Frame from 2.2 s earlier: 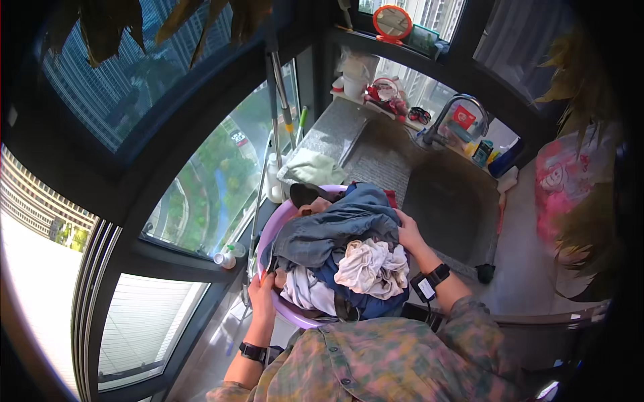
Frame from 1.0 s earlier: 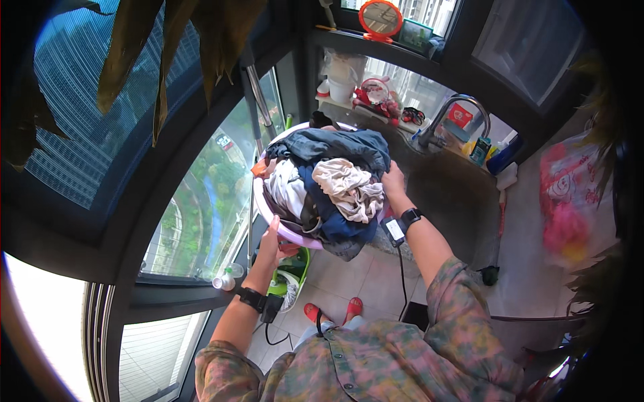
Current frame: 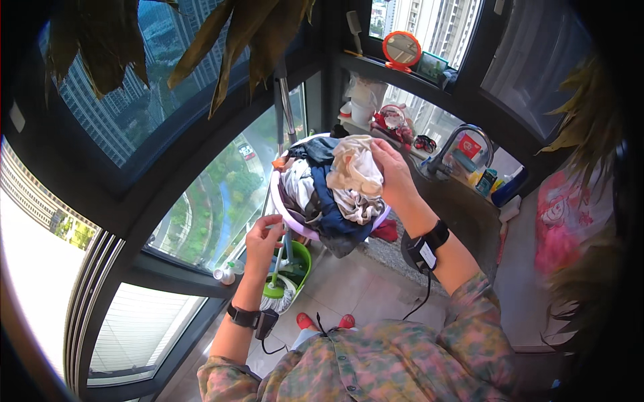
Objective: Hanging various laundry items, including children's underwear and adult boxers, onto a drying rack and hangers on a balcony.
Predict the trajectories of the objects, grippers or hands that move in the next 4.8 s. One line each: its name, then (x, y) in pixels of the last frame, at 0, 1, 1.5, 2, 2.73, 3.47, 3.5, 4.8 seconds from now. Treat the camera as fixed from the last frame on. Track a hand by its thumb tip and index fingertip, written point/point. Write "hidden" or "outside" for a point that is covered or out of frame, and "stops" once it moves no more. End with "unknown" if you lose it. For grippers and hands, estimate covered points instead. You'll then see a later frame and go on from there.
beige underwear with yellow print: (355, 167) (243, 311) (151, 343) (147, 356) (111, 349) (48, 265) (48, 262) (44, 223)
left hand: (279, 225)/(279, 217) (219, 342)/(206, 321) (118, 387)/(110, 376) (107, 389)/(106, 379) unknown
right hand: (373, 142)/(365, 142) (251, 328)/(238, 310) (127, 331)/(118, 326) (149, 350)/(128, 332) (68, 322)/(70, 318) unknown

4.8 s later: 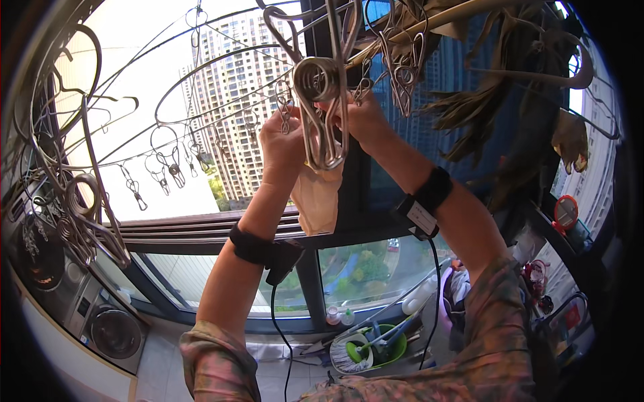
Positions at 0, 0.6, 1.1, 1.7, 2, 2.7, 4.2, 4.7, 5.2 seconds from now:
beige underwear with yellow print: (318, 193) (327, 184) (336, 179) (330, 186) (307, 179) (270, 202) (283, 188) stops
left hand: (307, 119)/(303, 117) (313, 118)/(312, 117) (317, 116)/(316, 116) (306, 124)/(309, 123) (269, 177)/(278, 160) (222, 174)/(223, 171) (216, 183)/(218, 177) (255, 254)/(259, 251) (312, 318)/(314, 319)
right hand: (321, 98)/(319, 102) (326, 100)/(324, 108) (324, 106)/(320, 111) (323, 108)/(319, 108) (329, 112)/(328, 110) (212, 144)/(217, 145) (234, 183)/(236, 157) (324, 308)/(315, 307) (499, 326)/(501, 316)

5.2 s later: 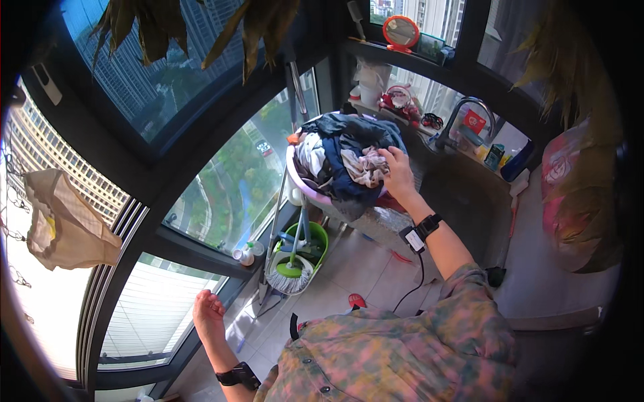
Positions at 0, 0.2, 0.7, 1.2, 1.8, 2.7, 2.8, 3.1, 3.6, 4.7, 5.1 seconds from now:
plain pale beige underwear: (364, 166) (362, 160) (317, 149) (265, 214) (242, 267) (245, 272) (246, 271) (246, 281) (245, 269) (233, 268) (243, 288)
left hand: (202, 294)/(205, 293) (220, 284)/(224, 282) (262, 250)/(265, 246) (236, 256)/(231, 247) (183, 295)/(200, 294) (198, 297)/(198, 284) (204, 299)/(200, 287) (217, 302)/(212, 299) (220, 296)/(215, 294) (189, 285)/(197, 281) (234, 288)/(240, 273)
right hand: (387, 169)/(382, 158) (378, 160)/(380, 155) (338, 118)/(324, 118) (288, 158)/(280, 162) (274, 176)/(268, 188) (283, 215)/(277, 222) (282, 213)/(275, 219) (273, 238)/(263, 235) (242, 228)/(239, 235) (254, 225)/(252, 232) (254, 271)/(239, 280)

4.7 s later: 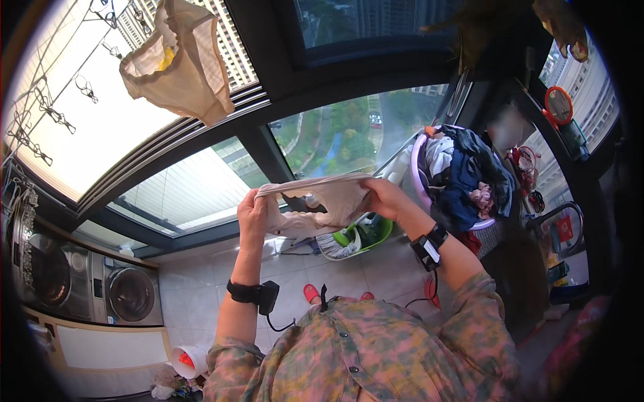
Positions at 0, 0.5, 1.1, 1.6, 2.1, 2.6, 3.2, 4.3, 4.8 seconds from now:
plain pale beige underwear: (317, 204) (333, 229) (329, 240) (283, 229) (221, 215) (221, 224) (145, 178) (149, 155) (149, 161)
left hand: (262, 192)/(271, 193) (306, 222)/(319, 212) (275, 271)/(290, 266) (205, 241)/(210, 243) (104, 221)/(119, 225) (85, 178)/(100, 172) (89, 144)/(100, 140) (93, 122)/(96, 119) (90, 126)/(96, 118)
right hand: (358, 180)/(350, 185) (352, 220)/(326, 218) (387, 236)/(379, 224) (368, 181)/(360, 176) (331, 173)/(327, 168) (213, 163)/(204, 141) (97, 104)/(110, 78) (92, 96)/(97, 98) (90, 102)/(94, 102)

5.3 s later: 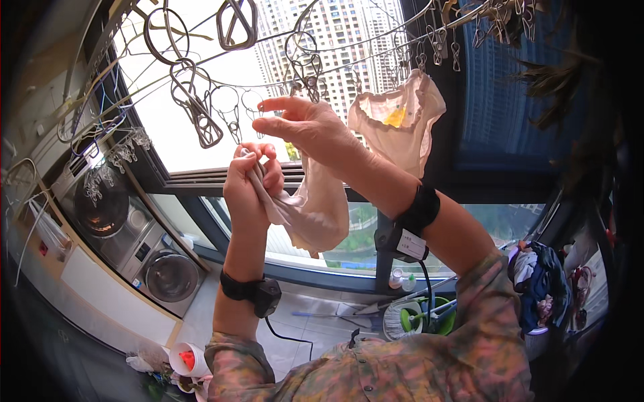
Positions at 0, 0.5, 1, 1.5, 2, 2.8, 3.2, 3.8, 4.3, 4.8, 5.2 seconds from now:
plain pale beige underwear: (314, 209) (292, 203) (307, 212) (302, 203) (297, 203) (296, 181) stops
pink underwear with cherry print: (544, 308) (544, 308) (544, 308) (544, 308) (544, 308) (544, 308) (548, 304) (549, 296) (471, 297) (450, 315) (465, 292)
left hand: (251, 156)/(257, 153) (238, 158)/(247, 147) (232, 162)/(242, 141) (235, 157)/(243, 142) (234, 146)/(237, 136) (334, 274)/(338, 277) (416, 315)/(417, 312) (438, 327)/(441, 319) (416, 311)/(426, 292) (393, 320)/(399, 319) (386, 304)/(375, 302)
right hand: (261, 124)/(261, 116) (246, 120)/(252, 126) (247, 126)/(258, 134) (258, 121)/(268, 129) (252, 126)/(261, 134) (443, 317)/(439, 317) (538, 318)/(540, 314) (566, 295)/(562, 284) (507, 295)/(508, 286) (488, 286)/(486, 279) (505, 294)/(504, 286)

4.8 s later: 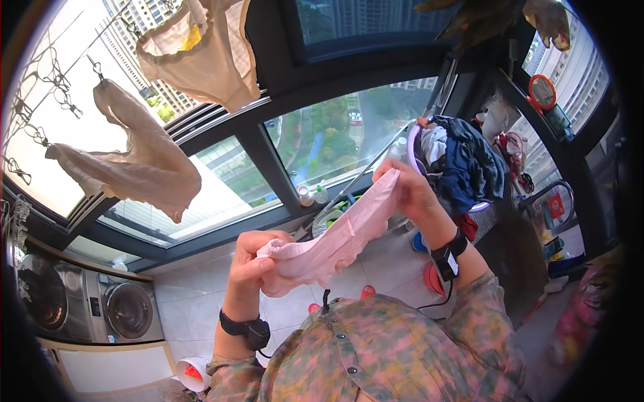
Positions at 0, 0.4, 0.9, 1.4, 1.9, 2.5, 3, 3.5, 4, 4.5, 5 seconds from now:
pink underwear with cherry print: (332, 244) (338, 208) (300, 297) (183, 282) (184, 175) (164, 185) (160, 152) (175, 111) (184, 95) (179, 92) (186, 83)
left hand: (276, 265)/(289, 258) (277, 242)/(265, 244) (230, 276)/(211, 284) (82, 249)/(81, 263) (141, 71)/(143, 58) (125, 85)/(138, 82) (118, 54)/(127, 54) (137, 20)/(144, 22) (148, 6)/(152, 8) (145, 14)/(152, 14) (148, 2)/(159, 1)
right hand: (392, 178)/(386, 172) (413, 186)/(408, 177) (386, 206)/(388, 193) (308, 114)/(301, 117) (152, 53)/(158, 31) (132, 69)/(135, 66) outside outside outside outside outside

